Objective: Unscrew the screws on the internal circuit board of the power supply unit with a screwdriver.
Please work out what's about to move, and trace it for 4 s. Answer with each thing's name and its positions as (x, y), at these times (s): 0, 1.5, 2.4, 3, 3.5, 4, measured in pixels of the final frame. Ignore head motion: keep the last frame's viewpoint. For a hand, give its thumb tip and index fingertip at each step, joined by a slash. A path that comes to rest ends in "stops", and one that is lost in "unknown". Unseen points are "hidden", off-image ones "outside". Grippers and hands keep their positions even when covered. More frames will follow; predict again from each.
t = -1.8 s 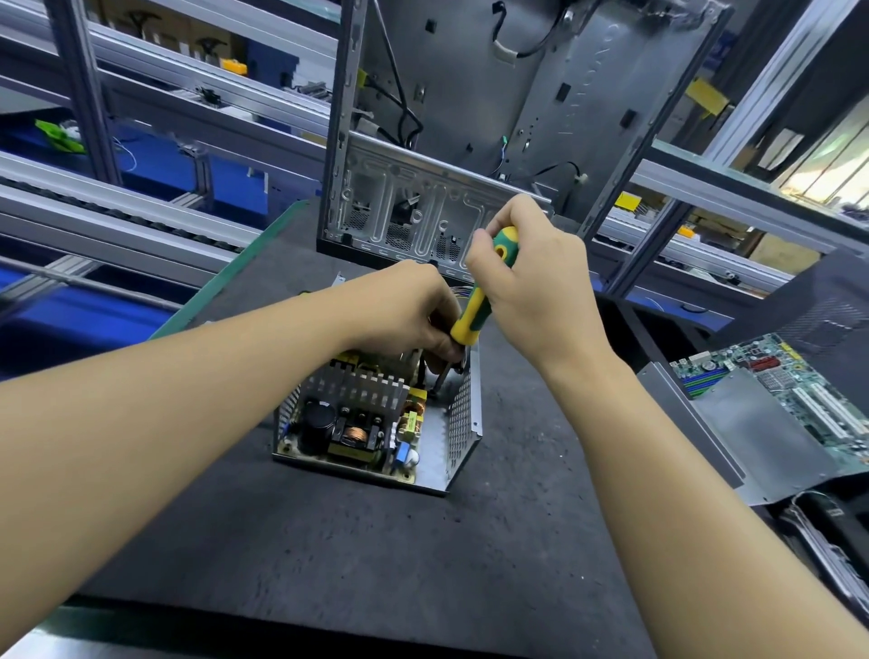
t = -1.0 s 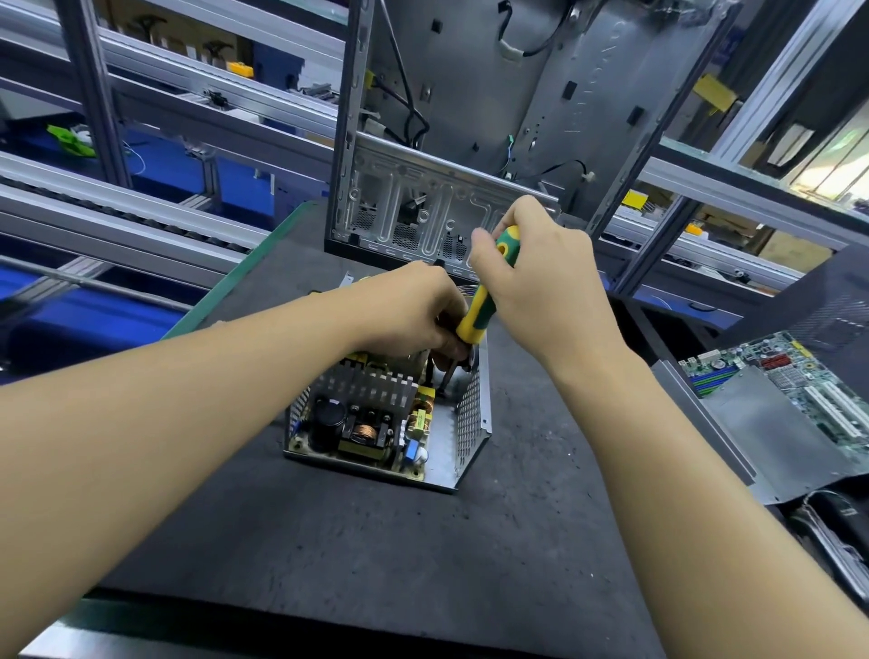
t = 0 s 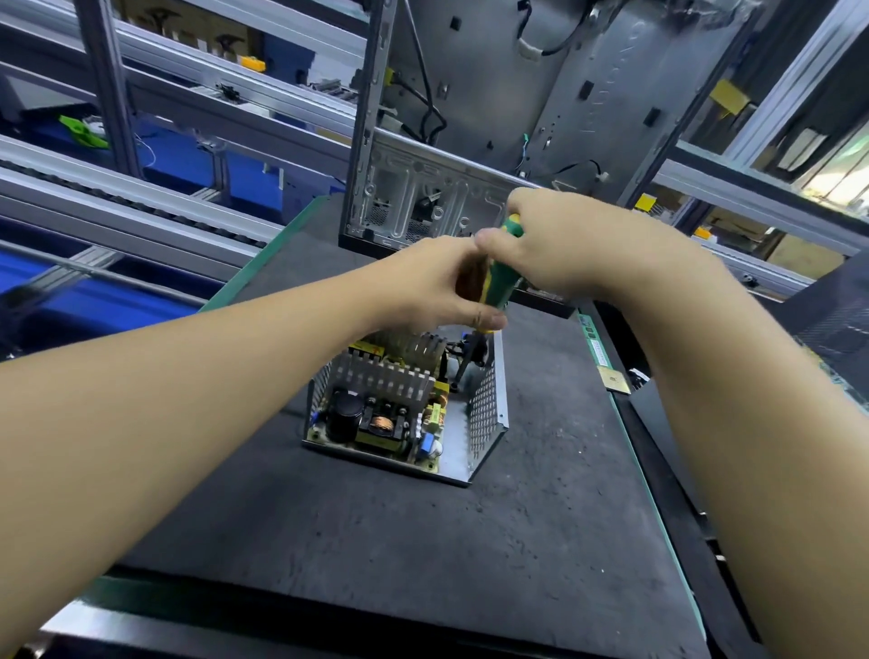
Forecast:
left hand: (510, 324)/(504, 294) (485, 317)/(510, 295) (503, 341)/(488, 320) (505, 341)/(493, 328) (504, 341)/(493, 303) (499, 346)/(491, 313)
right hand: (474, 229)/(514, 242) (501, 249)/(485, 258) (468, 223)/(525, 256) (482, 219)/(521, 255) (480, 223)/(512, 256) (472, 232)/(491, 248)

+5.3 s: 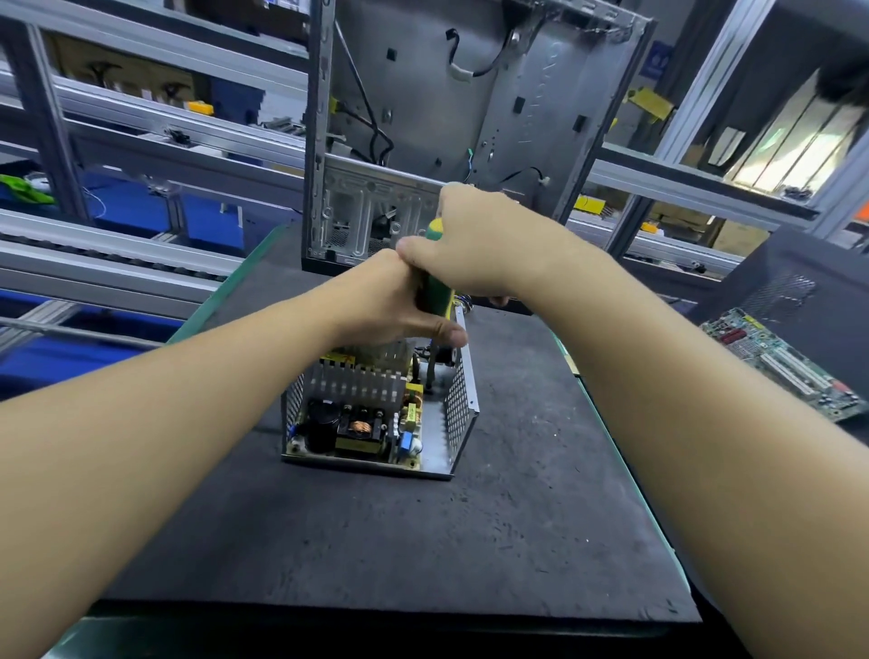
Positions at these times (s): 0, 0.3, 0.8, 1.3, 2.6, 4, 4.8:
green and yellow screwdriver: (434, 299) (453, 297) (449, 310) (456, 308) (519, 321) (517, 336) (514, 338)
left hand: (476, 340)/(448, 302) (472, 340)/(464, 272) (422, 332)/(443, 304) (424, 338)/(422, 331) (408, 349)/(422, 345) (397, 358)/(417, 355) (410, 362)/(418, 356)
right hand: (404, 236)/(451, 246) (432, 230)/(459, 225) (426, 243)/(456, 242) (434, 235)/(460, 229) (529, 275)/(557, 288) (528, 297)/(553, 312) (529, 297)/(550, 309)

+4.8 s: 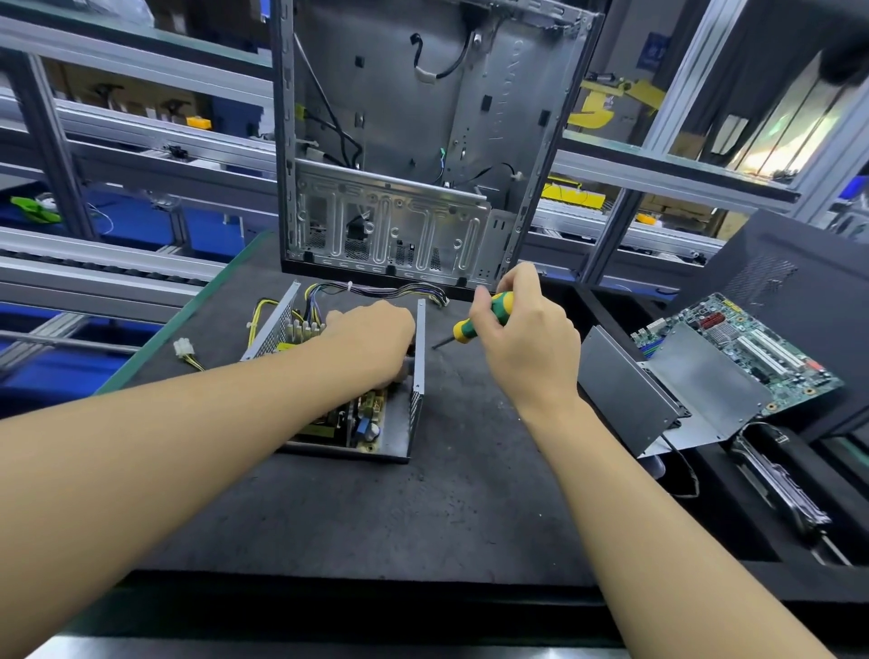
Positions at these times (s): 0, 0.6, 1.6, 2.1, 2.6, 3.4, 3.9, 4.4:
green and yellow screwdriver: (470, 326) (524, 314) (569, 306) (462, 337) (475, 337) (533, 362) (515, 409) (254, 336)
open power supply unit with circuit board: (342, 394) (342, 394) (342, 394) (334, 385) (337, 383) (364, 380) (342, 378) (311, 413)
left hand: (377, 354)/(382, 347) (483, 315)/(458, 341) (475, 330)/(492, 365) (362, 360)/(351, 338) (400, 308)/(362, 297) (346, 388)/(409, 377) (376, 355)/(420, 332) (225, 320)/(250, 359)
right hand: (481, 286)/(504, 297) (527, 307)/(561, 306) (583, 313)/(622, 313) (472, 362)/(505, 371) (491, 361)/(514, 367) (538, 356)/(565, 381) (514, 419)/(526, 429) (232, 343)/(236, 311)

